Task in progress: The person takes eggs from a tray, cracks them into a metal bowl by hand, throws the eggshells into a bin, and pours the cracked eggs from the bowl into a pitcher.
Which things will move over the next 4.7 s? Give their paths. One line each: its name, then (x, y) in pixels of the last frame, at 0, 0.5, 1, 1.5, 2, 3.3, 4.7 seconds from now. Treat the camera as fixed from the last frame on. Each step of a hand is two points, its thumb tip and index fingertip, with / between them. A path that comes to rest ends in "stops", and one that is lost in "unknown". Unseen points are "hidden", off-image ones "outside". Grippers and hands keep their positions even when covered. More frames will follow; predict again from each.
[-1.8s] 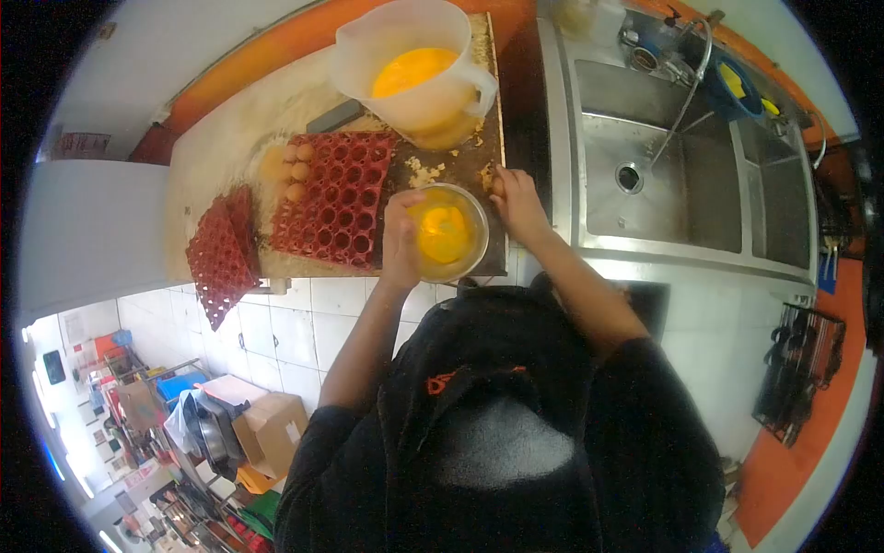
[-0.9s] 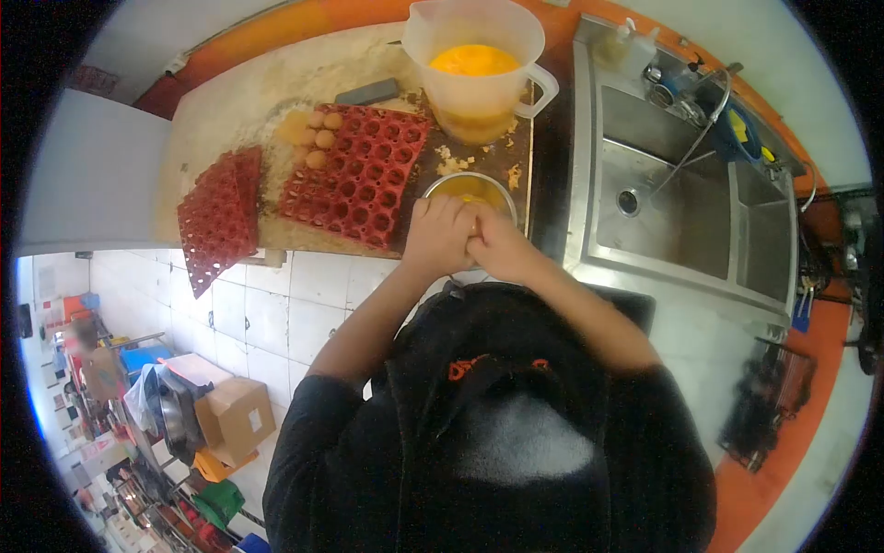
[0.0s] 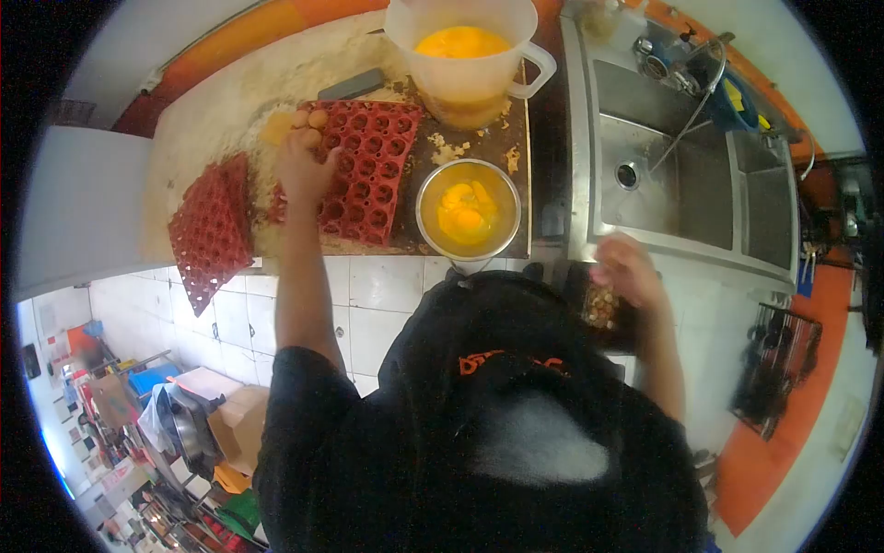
brown egg: (305, 160) (306, 160) (516, 233) (556, 201) (539, 168) (566, 241) (498, 197)
left hand: (336, 146)/(307, 126) (311, 156)/(297, 136) (518, 240)/(522, 205) (466, 203)/(455, 203) (474, 207)/(471, 186) (498, 239)/(494, 192) (481, 215)/(493, 175)
right hand: (615, 250)/(601, 240) (630, 319)/(637, 312) (525, 237)/(533, 195) (542, 204)/(545, 195) (527, 181)/(538, 154) (555, 263)/(554, 232) (487, 203)/(479, 188)

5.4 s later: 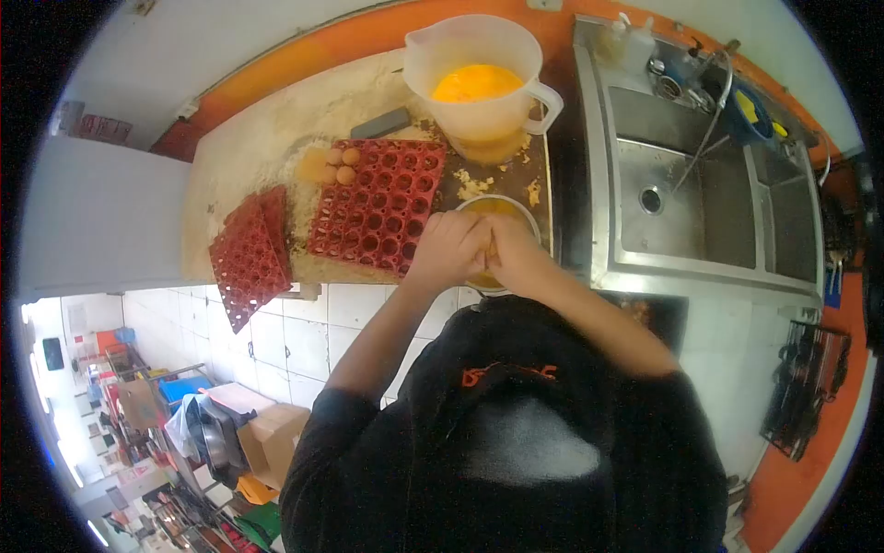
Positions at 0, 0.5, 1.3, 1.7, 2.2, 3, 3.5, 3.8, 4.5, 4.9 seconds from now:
brown egg: (489, 246) (593, 266) hidden hidden hidden hidden hidden hidden hidden hidden
brown egg: (345, 174) (345, 174) (360, 173) (503, 246) (564, 197) (497, 240) (498, 243) (536, 246) (572, 239) (557, 204)
left hand: (480, 250)/(485, 227) (357, 172)/(330, 163) (378, 170)/(359, 161) (515, 260)/(510, 237) (470, 233)/(472, 233) (490, 257)/(493, 228) (481, 258)/(487, 230) (497, 252)/(498, 219) (509, 226)/(532, 202) (489, 224)/(496, 195)
right hand: (488, 252)/(482, 223) (583, 282)/(585, 255) (600, 270)/(612, 241) (529, 219)/(518, 208) (559, 209)/(567, 182) (491, 257)/(478, 215) (492, 269)/(480, 232) (526, 268)/(521, 238) (552, 252)/(564, 221) (550, 214)/(558, 188)

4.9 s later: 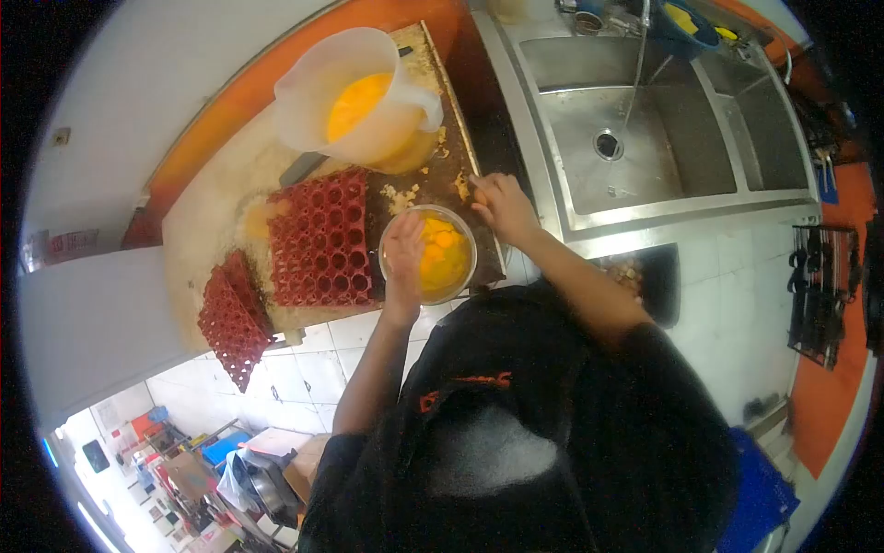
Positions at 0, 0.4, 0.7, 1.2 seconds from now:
brown egg: (479, 195) (434, 245) (419, 260) (414, 270)
left hand: (393, 253)/(405, 213) (433, 270)/(426, 242) (430, 279)/(414, 251) (426, 283)/(409, 250)
right hand: (478, 206)/(478, 176) (433, 264)/(419, 230) (422, 278)/(403, 241) (417, 283)/(407, 250)

